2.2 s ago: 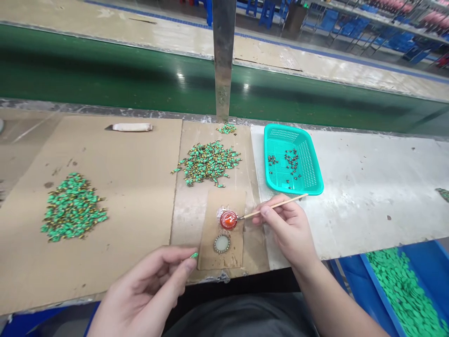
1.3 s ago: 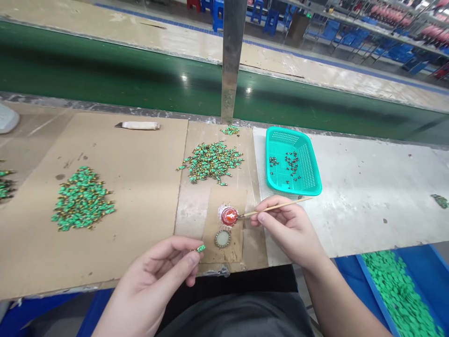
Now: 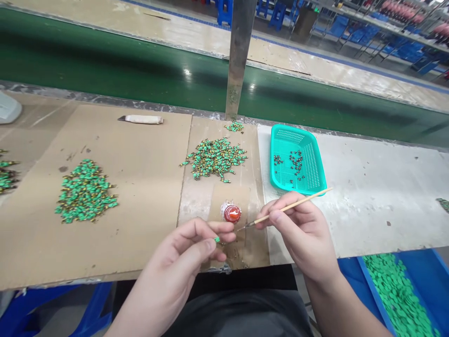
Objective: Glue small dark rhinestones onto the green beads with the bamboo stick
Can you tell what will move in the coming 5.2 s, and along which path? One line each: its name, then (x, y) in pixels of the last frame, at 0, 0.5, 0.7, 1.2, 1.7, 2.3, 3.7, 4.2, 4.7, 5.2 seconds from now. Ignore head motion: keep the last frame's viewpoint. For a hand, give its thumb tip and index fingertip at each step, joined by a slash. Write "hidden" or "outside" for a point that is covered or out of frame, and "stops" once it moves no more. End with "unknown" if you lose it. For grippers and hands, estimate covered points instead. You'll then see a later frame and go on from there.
bamboo stick with metal tip: (286, 209) (291, 230) (292, 230) (297, 235) (308, 243) (304, 239) (407, 198) (287, 158) (322, 175) (323, 293)
green bead: (217, 240) (225, 255) (225, 257) (226, 259) (228, 262) (226, 264) hidden hidden (216, 257) (231, 296)
left hand: (225, 235)/(214, 251) (233, 247)/(220, 264) (234, 250)/(221, 266) (233, 252)/(222, 265) (233, 255)/(225, 268) (232, 256)/(224, 268) unknown
right hand: (268, 209)/(272, 214) (267, 232)/(270, 236) (266, 236)/(270, 238) (262, 244)/(268, 247) (261, 258)/(266, 257) (265, 249)/(272, 253) (354, 191)/(341, 197) (273, 159)/(275, 158) (287, 174)/(282, 177) (253, 320)/(277, 292)

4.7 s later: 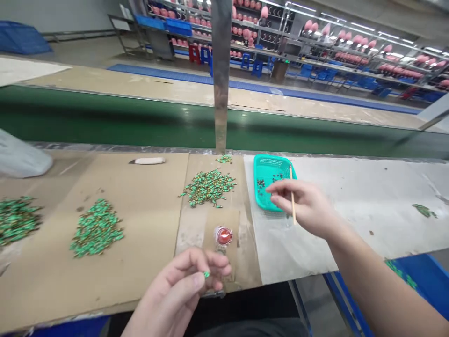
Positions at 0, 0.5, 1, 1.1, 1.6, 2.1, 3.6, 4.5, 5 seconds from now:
bamboo stick with metal tip: (293, 194) (285, 288) (281, 298) (283, 302) (279, 301) (275, 308) (270, 309) (270, 311) (271, 305)
green bead: (206, 274) (216, 302) (222, 303) (221, 301) (227, 303) (229, 304) (226, 307) (228, 307) (232, 304)
small dark rhinestone: hidden (248, 287) (241, 298) (239, 301) (238, 299) (232, 306) (228, 307) (231, 307) hidden
left hand: (211, 267)/(201, 285) (224, 294)/(218, 313) (224, 300)/(224, 312) (223, 298)/(224, 308) (226, 303)/(224, 319) (230, 303)/(227, 318) (230, 300)/(221, 324) (231, 302)/(222, 332) (231, 301)/(223, 328)
right hand: (265, 196)/(263, 199) (232, 317)/(254, 295) (232, 325)/(249, 304) (234, 319)/(246, 302) (232, 301)/(237, 307) (233, 306)/(232, 314) (236, 310)/(226, 327) (237, 311)/(230, 330) (238, 305)/(234, 327)

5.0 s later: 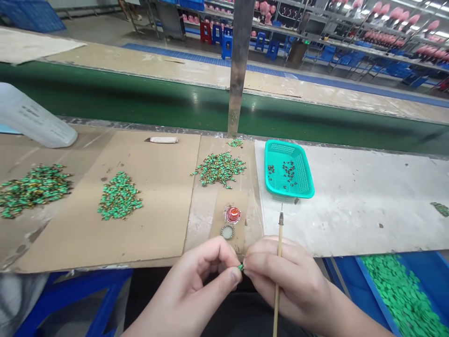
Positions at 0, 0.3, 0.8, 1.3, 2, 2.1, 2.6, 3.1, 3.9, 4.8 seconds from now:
bamboo stick with metal tip: (279, 271) (296, 249) (301, 211) (288, 208) (269, 202) (268, 202) (269, 202) (273, 206) (282, 232) (292, 237)
green bead: (241, 268) (224, 201) hidden hidden hidden hidden hidden hidden hidden hidden
green bead: hidden hidden hidden hidden (206, 243) (206, 246) (208, 242) (216, 237) (229, 257) (232, 260)
left hand: (241, 265)/(232, 286) (221, 200)/(221, 209) (166, 183)/(161, 181) (143, 207)/(133, 215) (204, 239)/(200, 248) (203, 241)/(198, 252) (203, 238)/(201, 247) (216, 233)/(216, 245) (230, 254)/(227, 265) (234, 254)/(232, 266)
right hand: (247, 268)/(243, 284) (263, 240)/(262, 247) (323, 236)/(291, 228) unknown

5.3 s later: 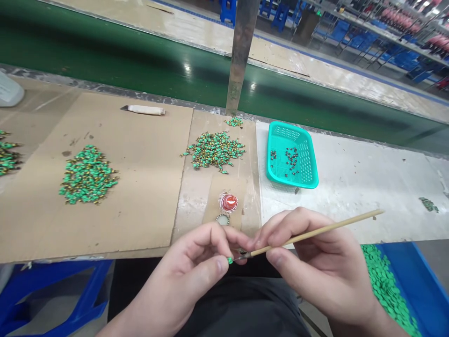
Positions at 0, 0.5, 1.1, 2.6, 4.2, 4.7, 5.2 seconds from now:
bamboo stick with metal tip: (308, 235) (323, 251) (312, 239) (308, 236) (290, 157) (309, 247) (294, 272)
green bead: (230, 260) (232, 259) (232, 259) (231, 262) hidden (234, 258) (237, 269)
right hand: (264, 251)/(270, 255) (257, 261)/(263, 270) (261, 255)/(266, 260) (264, 252)/(274, 256) (271, 162)/(278, 165) (255, 250)/(263, 258) (242, 269)/(247, 283)

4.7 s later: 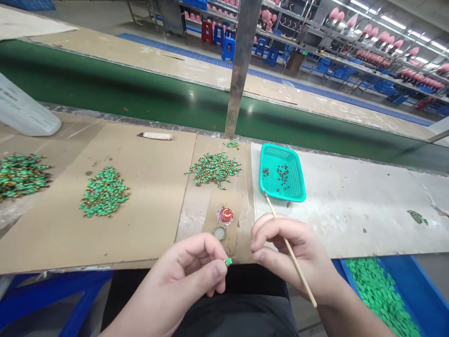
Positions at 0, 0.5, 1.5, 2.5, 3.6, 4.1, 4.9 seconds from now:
bamboo stick with metal tip: (289, 248) (277, 270) (278, 274) (274, 278) (288, 225) (289, 225) (314, 236)
green bead: (229, 262) (231, 272) (230, 274) (232, 274) hidden hidden hidden
left hand: (228, 258)/(223, 273) (232, 267)/(221, 287) (227, 278)/(220, 288) (207, 273)/(227, 283) (191, 169)/(187, 165) (99, 160)/(92, 153) (125, 172)/(120, 179)
right hand: (246, 254)/(251, 258) (235, 270)/(238, 279) (234, 273)/(237, 280) (234, 273)/(234, 281) (303, 220)/(276, 224) (300, 223)/(279, 230) (300, 214)/(275, 226)

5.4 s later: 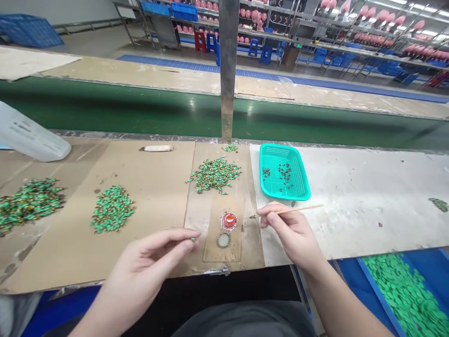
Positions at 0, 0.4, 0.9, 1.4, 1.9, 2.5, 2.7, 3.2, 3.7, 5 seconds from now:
bamboo stick with metal tip: (286, 211) (271, 207) (267, 209) (266, 209) (275, 218) (272, 234) (272, 234) (281, 240) stops
green bead: (193, 240) (201, 245) (206, 248) (206, 244) (216, 249) (220, 257) (221, 259) (224, 261) (220, 264) (220, 265)
left hand: (195, 240)/(198, 239) (208, 247)/(204, 240) (203, 243)/(203, 261) (212, 248)/(208, 242) (220, 245)/(220, 258) (223, 249)/(229, 259) (224, 250)/(229, 260) (222, 254)/(227, 265) (220, 256)/(223, 270) (219, 258)/(220, 269)
right hand: (266, 212)/(257, 216) (255, 210)/(251, 213) (250, 210)/(253, 215) (248, 212)/(252, 213) (256, 222)/(261, 225) (248, 242)/(253, 245) (247, 243)/(252, 246) (249, 252)/(251, 253) (250, 255)/(253, 254) (249, 256)/(253, 255)

